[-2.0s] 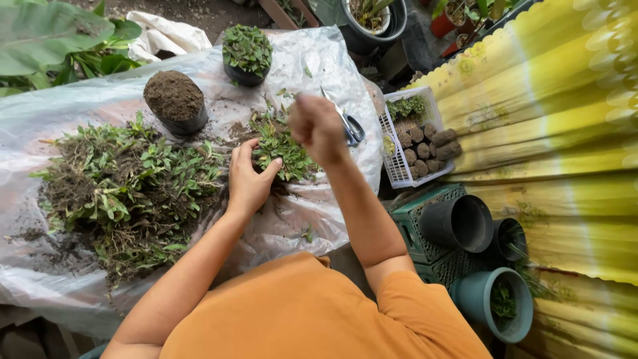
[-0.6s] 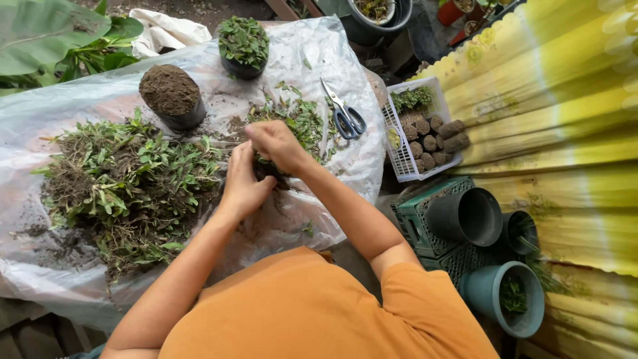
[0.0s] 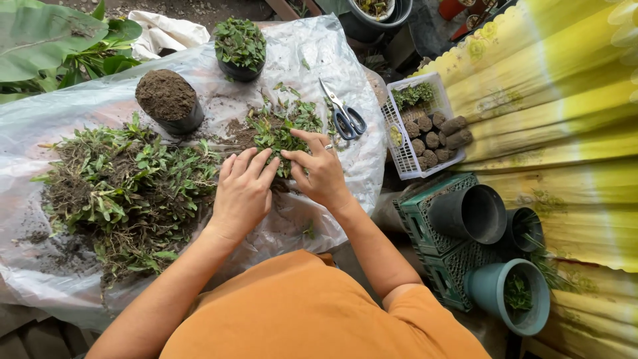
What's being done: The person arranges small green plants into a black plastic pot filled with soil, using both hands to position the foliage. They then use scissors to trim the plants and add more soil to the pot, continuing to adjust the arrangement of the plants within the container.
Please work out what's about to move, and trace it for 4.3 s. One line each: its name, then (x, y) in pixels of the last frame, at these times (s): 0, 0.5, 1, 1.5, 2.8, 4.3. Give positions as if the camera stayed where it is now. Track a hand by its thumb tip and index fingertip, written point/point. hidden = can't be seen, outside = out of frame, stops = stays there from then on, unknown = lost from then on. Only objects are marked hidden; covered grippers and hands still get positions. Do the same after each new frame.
blue-handled scissors: (342, 111) (342, 111) (339, 113) (344, 134) (331, 185) (340, 158)
left hand: (266, 184)/(275, 159) (275, 185)/(285, 153) (279, 186)/(290, 152) (280, 178)/(290, 149) (286, 180)/(295, 154) (286, 180)/(295, 156)
right hand: (295, 162)/(286, 152) (326, 144)/(320, 135) (346, 129)/(352, 120) (351, 146)/(348, 145) (334, 199)/(343, 192) (347, 170)/(352, 162)

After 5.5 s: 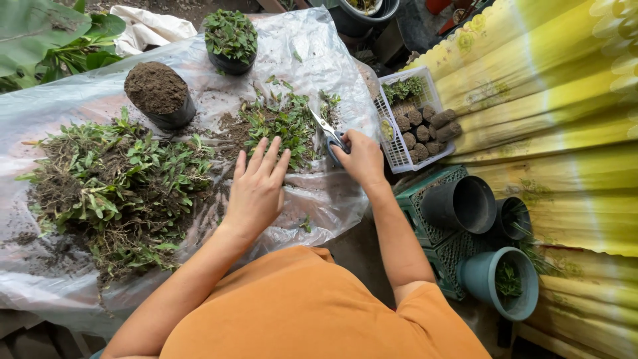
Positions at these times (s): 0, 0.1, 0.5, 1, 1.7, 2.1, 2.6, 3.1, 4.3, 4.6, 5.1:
black pot with green plants: (280, 140) (280, 140) (270, 153) (262, 155) (262, 153) (259, 157) (258, 156) (259, 153) (264, 151) stops
blue-handled scissors: (330, 135) (328, 135) (330, 140) (334, 147) stops
left hand: (275, 184)/(284, 150) (265, 193)/(276, 156) (281, 176)/(229, 135) (281, 169)/(245, 136) stops
right hand: (332, 147)/(344, 142) (331, 147)/(342, 142) (309, 102)/(318, 133) (249, 112)/(261, 134) (266, 107)/(279, 135) (240, 114)/(254, 138) (246, 111)/(260, 136) (248, 108)/(262, 132) (266, 88)/(280, 116) (253, 99)/(266, 122) (257, 99)/(274, 123)

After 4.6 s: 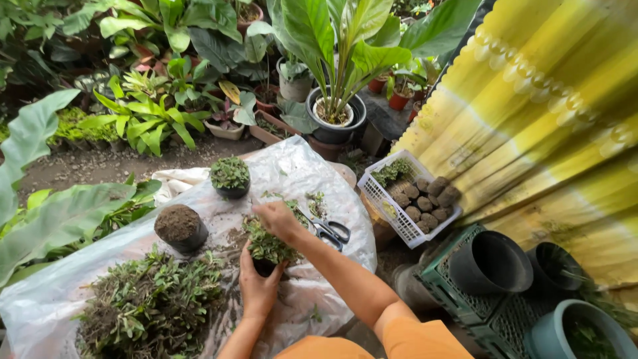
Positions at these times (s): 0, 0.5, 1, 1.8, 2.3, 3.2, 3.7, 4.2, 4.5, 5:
left hand: (282, 260)/(249, 240) (283, 260)/(252, 238) (284, 262)/(253, 240) (281, 263)/(257, 245) (282, 262)/(252, 239) (298, 261)/(244, 235) (291, 258)/(244, 230) stops
right hand: (254, 207)/(267, 223) (255, 206)/(272, 221) (252, 205)/(268, 222) (237, 237)/(254, 250) (254, 213)/(270, 227) (293, 208)/(301, 221) (272, 197)/(286, 217) (269, 201)/(284, 221) (258, 221)/(272, 238) (246, 229)/(260, 246)

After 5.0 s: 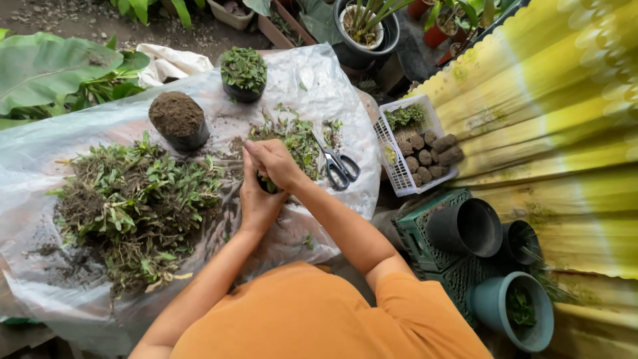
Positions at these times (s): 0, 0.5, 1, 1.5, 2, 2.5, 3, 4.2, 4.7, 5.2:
black pot with green plants: (268, 181) (274, 181) (282, 173) (282, 172) (287, 161) (286, 164) (296, 166) (298, 133) (287, 57) (280, 61)
left hand: (289, 187)/(242, 150) (288, 191)/(240, 153) (291, 190)/(241, 150) (275, 197)/(253, 156) (279, 183)/(282, 173) (273, 185)/(293, 175) (278, 184)/(298, 177) (298, 185)/(264, 140) (298, 194)/(283, 160) (296, 197)/(284, 167)
right hand: (253, 145)/(264, 167) (260, 122)/(271, 147) (283, 116)/(291, 140) (298, 188)/(298, 149) (291, 178)/(298, 135) (277, 181)/(295, 138) (295, 182)/(312, 144) (309, 131)/(299, 123) (294, 50)/(299, 54) (289, 61)/(294, 67)

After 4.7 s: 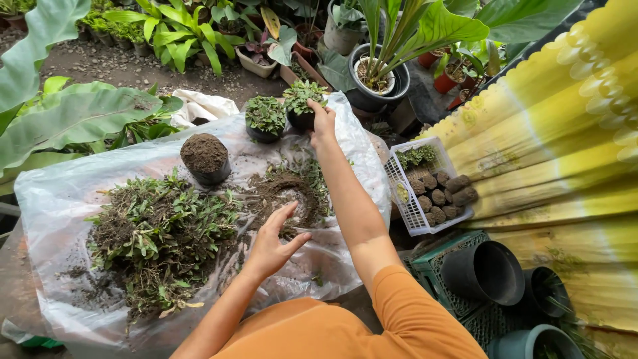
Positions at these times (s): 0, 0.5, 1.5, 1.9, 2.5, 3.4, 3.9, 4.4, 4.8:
black pot filled with soil: (205, 159) (205, 159) (192, 168) (194, 167) (238, 151) (290, 213) (272, 223) stops
left hand: (308, 235)/(295, 201) (306, 238)/(296, 208) (253, 266)/(249, 240) (167, 201)/(160, 177) (220, 177)/(211, 139) (276, 237)/(266, 198) (252, 256)/(258, 235) (184, 295)/(175, 283) (134, 269)/(122, 245)
right hand: (310, 99)/(314, 102) (304, 109)/(309, 113) (185, 194)/(202, 146) (190, 196)/(204, 146) (228, 183)/(246, 135) (284, 235)/(298, 196) (287, 230)/(296, 173) (177, 254)/(174, 247) (159, 223)/(150, 215)

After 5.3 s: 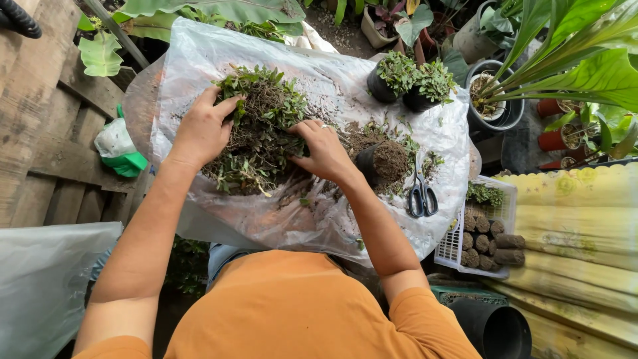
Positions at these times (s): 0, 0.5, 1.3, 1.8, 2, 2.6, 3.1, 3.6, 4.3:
blue-handled scissors: (420, 190) (420, 190) (420, 190) (420, 190) (420, 190) (420, 190) (423, 198) (421, 194) (358, 206)
small clump of green plants: hidden (306, 126) (325, 113) (354, 102) (343, 101) (330, 131) (335, 146) (354, 157) (341, 146)
left hand: (229, 124)/(242, 98) (286, 198)/(285, 177) (246, 165)/(256, 152) (315, 134)/(301, 95) (313, 125)/(313, 117) (319, 113)/(327, 123) (326, 144)/(331, 131) (332, 144)/(353, 139) (325, 160)/(341, 138)
right hand: (294, 162)/(292, 130) (307, 129)/(310, 120) (343, 110)/(342, 106) (378, 97)/(375, 94) (368, 96)/(364, 92) (354, 133)/(353, 120) (437, 198)/(442, 195) (423, 203)/(434, 203) (358, 220)/(359, 210)

